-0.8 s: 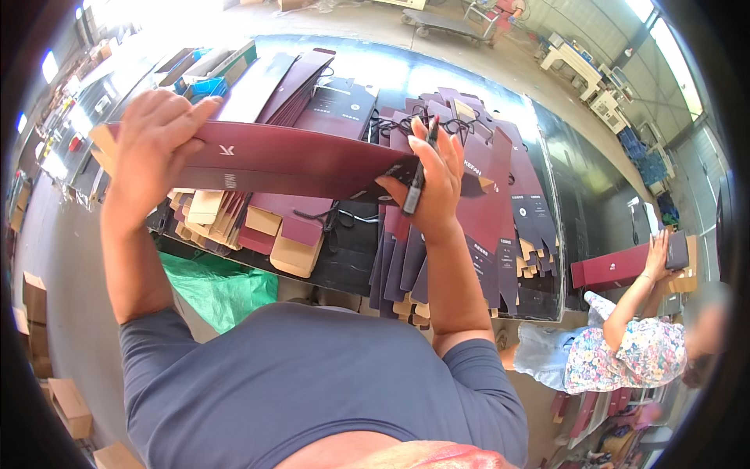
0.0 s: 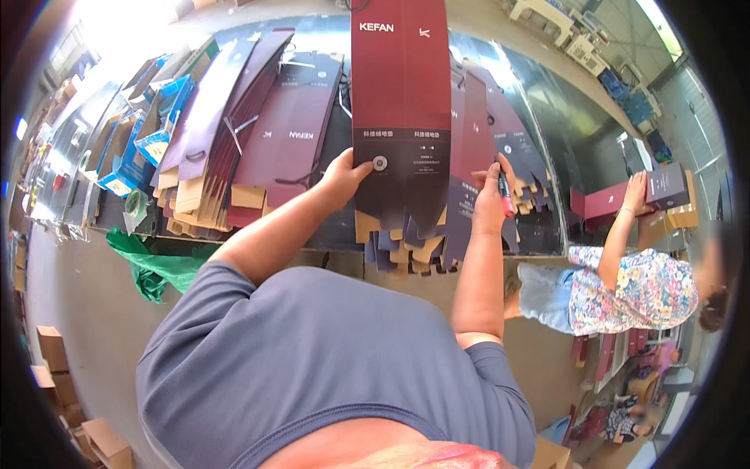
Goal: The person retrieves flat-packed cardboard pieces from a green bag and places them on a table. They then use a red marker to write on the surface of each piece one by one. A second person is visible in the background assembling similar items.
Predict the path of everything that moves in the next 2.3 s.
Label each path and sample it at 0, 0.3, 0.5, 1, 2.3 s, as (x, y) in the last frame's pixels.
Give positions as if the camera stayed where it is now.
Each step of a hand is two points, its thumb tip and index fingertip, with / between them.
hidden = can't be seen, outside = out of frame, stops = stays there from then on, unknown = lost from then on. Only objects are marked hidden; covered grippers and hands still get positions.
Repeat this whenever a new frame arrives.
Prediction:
maroon and black flat-packed KEFAN box: (401, 100) (410, 146) (407, 149) (405, 152) (441, 157)
black marker with red cap: (505, 192) (476, 211) (468, 206) (465, 200) (496, 214)
left hand: (372, 164)/(374, 158) (380, 184)/(378, 184) (378, 186)/(378, 186) (376, 191)/(379, 190) (397, 204)/(389, 191)
right hand: (492, 165)/(494, 156) (457, 198)/(456, 191) (445, 194)/(445, 190) (439, 187)/(440, 186) (497, 199)/(490, 193)

